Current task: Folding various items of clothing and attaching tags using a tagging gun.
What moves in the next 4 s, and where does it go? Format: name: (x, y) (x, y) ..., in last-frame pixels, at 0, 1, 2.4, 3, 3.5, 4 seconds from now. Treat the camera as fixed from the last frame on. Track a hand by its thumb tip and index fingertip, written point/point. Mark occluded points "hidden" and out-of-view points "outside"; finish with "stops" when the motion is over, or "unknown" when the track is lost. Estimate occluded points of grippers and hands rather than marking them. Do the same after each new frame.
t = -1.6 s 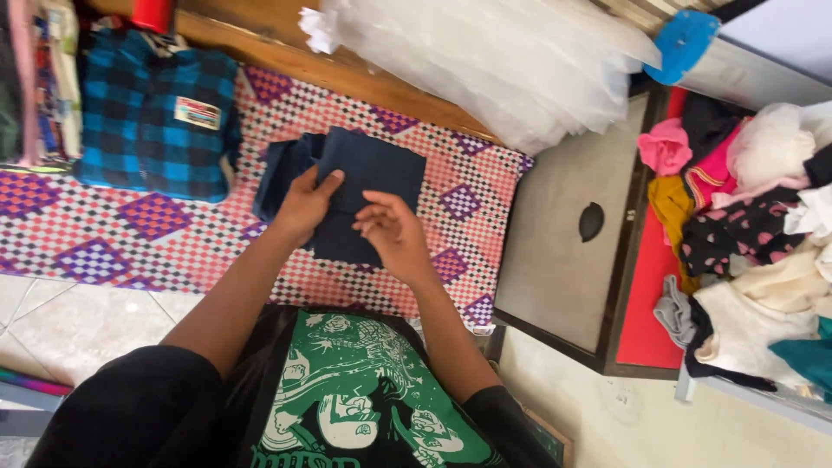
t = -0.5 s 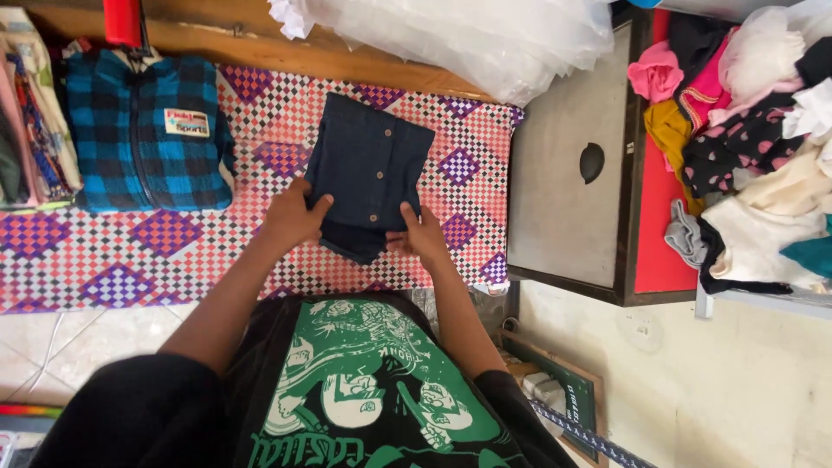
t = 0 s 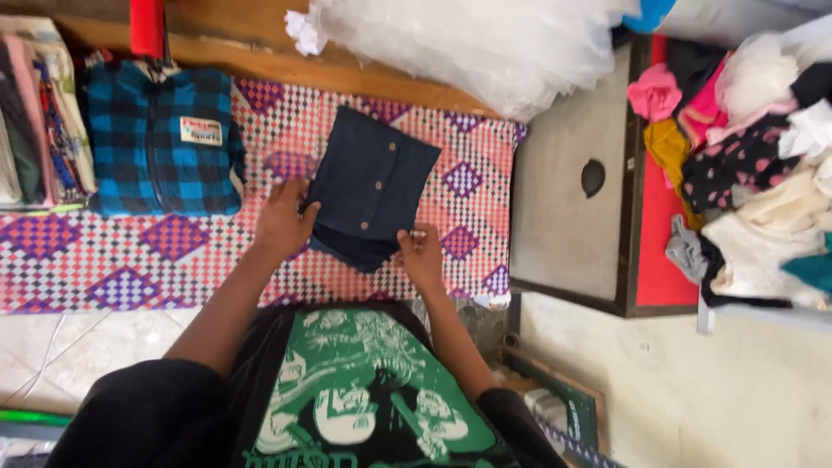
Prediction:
navy button-up shirt: (370, 186) (363, 190) (376, 206) (378, 206) stops
left hand: (318, 206)/(306, 190) (315, 206)/(306, 207) (322, 227)/(318, 199) (336, 178)/(325, 171) (336, 168)/(331, 175) (357, 150)/(349, 130)
right hand: (399, 234)/(414, 227) (393, 227)/(396, 230) (423, 237)/(421, 219) (433, 178)/(434, 178) (433, 176)/(432, 181) (418, 149)/(432, 143)

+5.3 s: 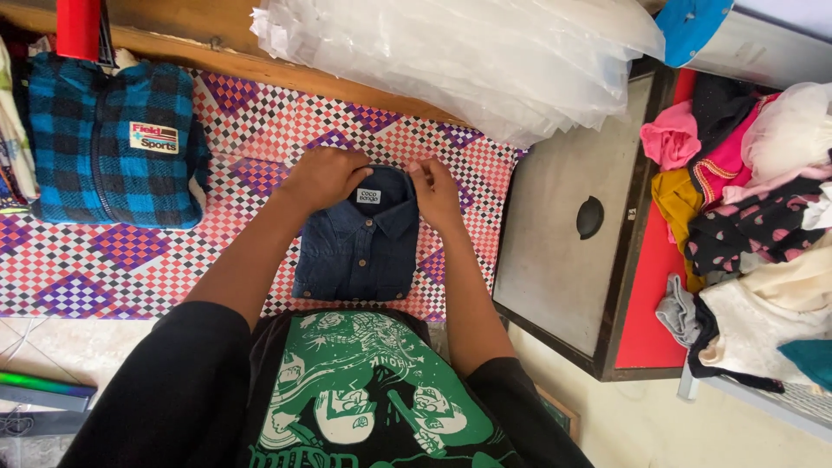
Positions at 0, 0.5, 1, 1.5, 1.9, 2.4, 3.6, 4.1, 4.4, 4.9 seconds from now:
navy button-up shirt: (360, 237) (361, 232) (361, 231) (365, 232) (365, 230) (357, 228) (95, 138) (231, 195) (296, 226) (298, 227)
left hand: (366, 171)/(364, 173) (356, 146)/(342, 149) (337, 165)/(344, 156) (368, 212)/(375, 184) (347, 217)/(343, 181) (319, 237)/(305, 212) (14, 140)/outside (163, 202)/(140, 148) (244, 236)/(222, 179) (363, 179)/(359, 173)
right hand: (412, 164)/(412, 168) (413, 157)/(408, 160) (416, 187)/(406, 180) (392, 202)/(396, 184) (387, 214)/(402, 184) (394, 236)/(410, 217) (157, 140)/(198, 119) (293, 215)/(321, 190) (374, 245)/(397, 228) (357, 259)/(358, 260)

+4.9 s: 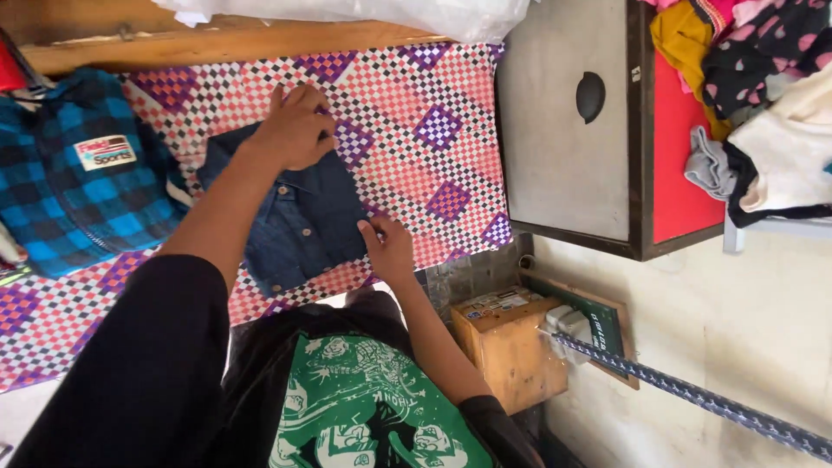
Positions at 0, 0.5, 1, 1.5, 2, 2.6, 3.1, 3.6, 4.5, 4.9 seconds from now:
navy button-up shirt: (293, 211) (266, 215) (212, 197) stops
blue plaid fleece jacket: (78, 175) (78, 175) (88, 175) (188, 233) (286, 207) (290, 209) (86, 175) (68, 168) hidden hidden
left hand: (339, 141)/(333, 136) (300, 168)/(288, 150) (25, 255)/(30, 256) (155, 302)/(107, 253) (269, 240)/(239, 227) (260, 248)/(215, 229) (101, 205)/(41, 168) (98, 203)/(35, 162) (713, 160)/(747, 131) outside
right hand: (361, 223)/(363, 225) (359, 216)/(365, 208) (73, 191)/(163, 140) (221, 257)/(236, 203) (326, 201)/(339, 180) (332, 206)/(348, 176) (144, 180)/(168, 145) (123, 177)/(166, 149) (715, 156)/(708, 143) outside

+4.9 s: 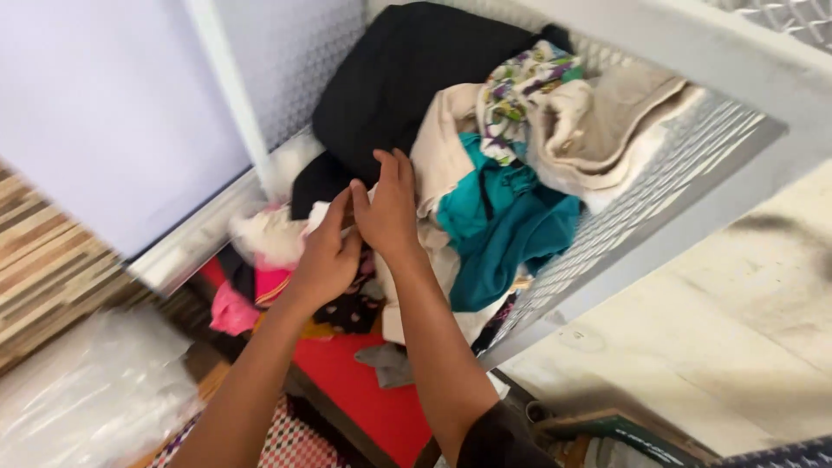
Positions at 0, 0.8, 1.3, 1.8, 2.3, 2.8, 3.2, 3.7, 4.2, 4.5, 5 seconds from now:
cream leggings with tulle skirt: (605, 130) (605, 130) (570, 161) (419, 258) outside outside outside outside outside outside outside
white garment with colorful print: (517, 94) (517, 94) (517, 94) (324, 307) (239, 420) outside outside outside (453, 224) (418, 284) (418, 284)
left hand: (356, 228)/(357, 186) (432, 200)/(429, 150) (383, 213)/(380, 219) (312, 378)/(265, 316) (245, 439)/(193, 396) outside outside outside/(261, 412) (369, 377)/(376, 344) outside/(266, 454) outside
right hand: (357, 180)/(379, 151) (463, 216)/(499, 209) (416, 242)/(440, 221) (476, 273)/(456, 262) outside/(230, 433) outside outside (322, 454)/(330, 458) (394, 322)/(422, 274) (330, 431)/(335, 387) outside

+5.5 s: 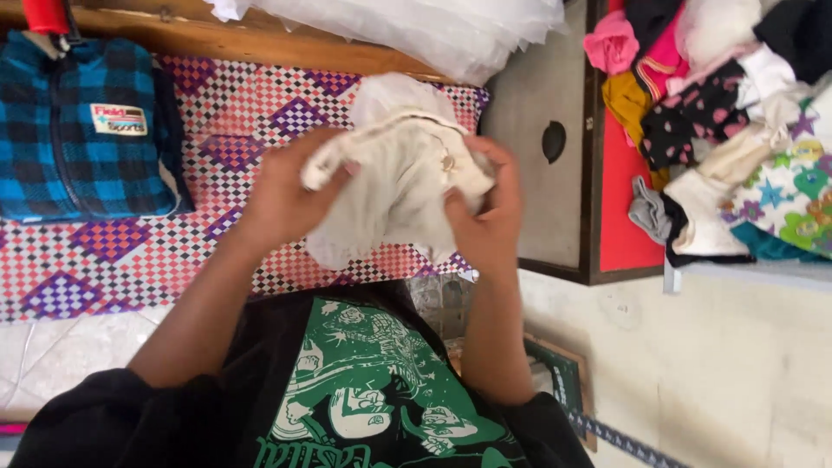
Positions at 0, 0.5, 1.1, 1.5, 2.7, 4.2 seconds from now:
cream leggings with tulle skirt: (394, 175) (495, 180) (332, 178) (298, 183) (285, 183) (290, 187)
left hand: (349, 173)/(352, 137) (377, 95)/(375, 53) (246, 177)/(218, 143) (317, 216)/(292, 181) (334, 162)/(333, 142) (305, 202)/(278, 162)
right hand: (456, 189)/(476, 145) (687, 186)/(774, 169) (444, 108)/(451, 78) (451, 226)/(453, 211) (460, 174)/(460, 157) (465, 233)/(474, 233)

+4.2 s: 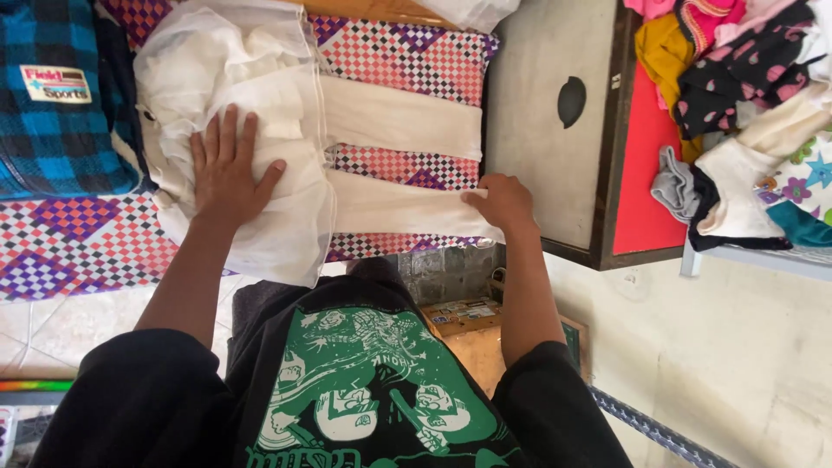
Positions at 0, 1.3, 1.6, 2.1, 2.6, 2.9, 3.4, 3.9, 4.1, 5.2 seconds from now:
cream leggings with tulle skirt: (266, 146) (272, 139) (278, 116) (271, 111) (272, 112) (279, 120) (284, 126) (285, 142) (286, 113) (286, 161)
left hand: (284, 163)/(251, 116) (206, 154)/(209, 138) (212, 87)/(210, 74) (350, 153)/(325, 129) (318, 164)/(322, 147) (334, 188)/(331, 165) (255, 150)/(238, 75) (241, 156)/(236, 135) (221, 141)/(231, 114) (285, 184)/(260, 143)
right hand: (467, 196)/(478, 195) (485, 147)/(483, 149) (477, 113)/(474, 102) (488, 116)/(486, 99) (502, 119)/(496, 114) (496, 131)/(491, 130) (480, 140)/(480, 119) (463, 140)/(456, 126) (482, 131)/(481, 132) (465, 177)/(460, 158)

